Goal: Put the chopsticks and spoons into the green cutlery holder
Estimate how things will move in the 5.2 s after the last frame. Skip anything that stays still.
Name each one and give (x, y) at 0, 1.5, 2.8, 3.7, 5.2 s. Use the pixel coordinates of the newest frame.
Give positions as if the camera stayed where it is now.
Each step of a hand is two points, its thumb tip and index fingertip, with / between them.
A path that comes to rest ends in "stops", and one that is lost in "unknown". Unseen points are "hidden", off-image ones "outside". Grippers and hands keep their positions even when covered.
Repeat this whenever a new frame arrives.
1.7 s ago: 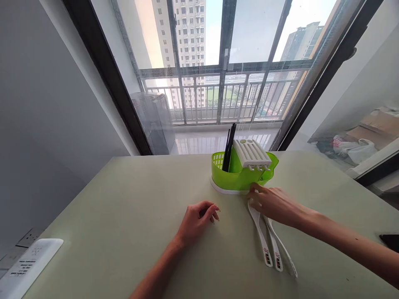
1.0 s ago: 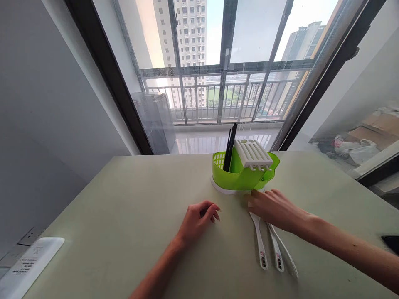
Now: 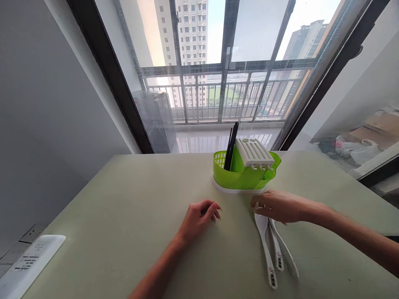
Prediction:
white spoon: (266, 245) (235, 167) stops
white spoon: (274, 241) (274, 241) (274, 241) hidden (220, 159)
right hand: (260, 208)/(255, 211) (246, 167)/(235, 166) (275, 202)/(262, 198) unknown

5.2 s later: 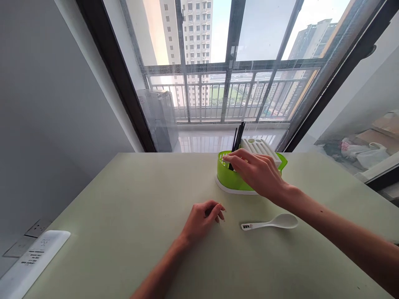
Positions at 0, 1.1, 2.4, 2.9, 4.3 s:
green cutlery holder: (246, 178) (246, 178) (246, 178) (246, 178) (280, 170)
white spoon: (226, 159) (286, 158) stops
white spoon: (271, 223) (271, 223) (233, 141) (216, 154) (281, 150)
right hand: (235, 162)/(226, 160) (287, 206)/(282, 202) (245, 131)/(243, 129) (220, 152)/(221, 156) (274, 138)/(273, 141)

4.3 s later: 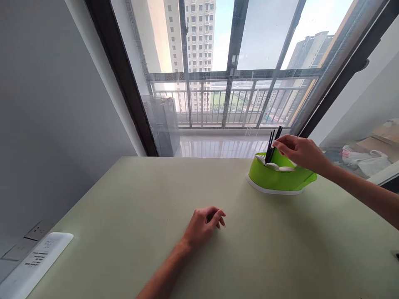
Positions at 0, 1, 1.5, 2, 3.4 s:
green cutlery holder: (281, 176) (306, 171) stops
right hand: (275, 145)/(274, 148) (263, 206)/(267, 216) (263, 202)/(266, 215) unknown

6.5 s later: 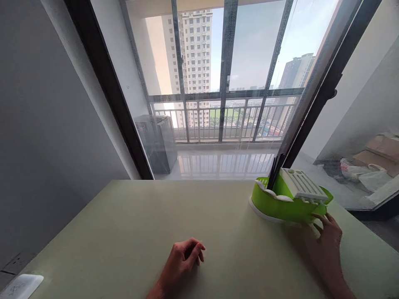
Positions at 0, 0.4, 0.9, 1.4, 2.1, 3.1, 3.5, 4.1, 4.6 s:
green cutlery holder: hidden (284, 201) (275, 201) (265, 202) (242, 207) (221, 215) stops
left hand: (204, 244)/(206, 255) (204, 244)/(206, 256) (205, 245)/(207, 256) (205, 244)/(207, 255) (204, 244)/(207, 255) (204, 246)/(205, 261) (204, 245)/(205, 262) (206, 246)/(207, 262) (200, 181)/(200, 185)

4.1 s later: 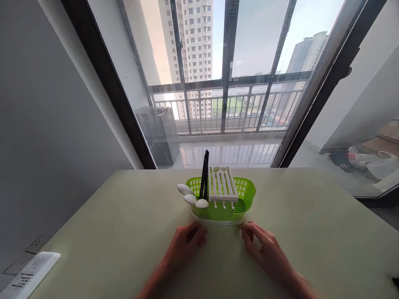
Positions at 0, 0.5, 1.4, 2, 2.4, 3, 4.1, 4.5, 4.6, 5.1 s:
bunch of black chopsticks: (204, 176) (204, 176) (200, 176) (176, 161) (140, 199) (110, 259) (106, 268) (108, 255) stops
white spoon: (185, 189) (185, 189) (185, 189) (185, 189) (185, 189) (185, 189) (185, 189) (185, 189) (185, 189) (194, 192)
left hand: (205, 227)/(206, 242) (197, 164)/(198, 170) (206, 156)/(203, 165) (150, 152)/(152, 152) (128, 180)/(129, 179) (143, 213)/(135, 220) (138, 214)/(131, 213) (174, 189)/(178, 180) (178, 187)/(186, 178) (192, 188)/(203, 181)

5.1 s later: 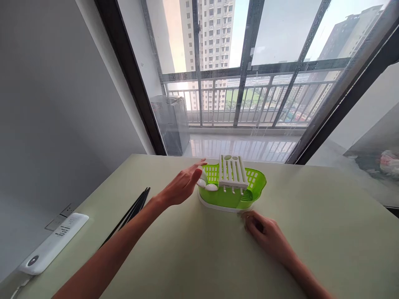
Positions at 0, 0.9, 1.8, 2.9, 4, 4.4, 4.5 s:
white spoon: (211, 188) (211, 188) (213, 187) (189, 168) (155, 224) stops
white spoon: (201, 183) hidden hidden (188, 166) (148, 226) (146, 228) (145, 230)
white spoon: (203, 175) hidden hidden (188, 156) (147, 224) (146, 227) (144, 228)
left hand: (202, 169)/(213, 165) (207, 177)/(215, 172) (220, 193)/(215, 186) (180, 143)/(181, 154) (169, 200)/(153, 206) stops

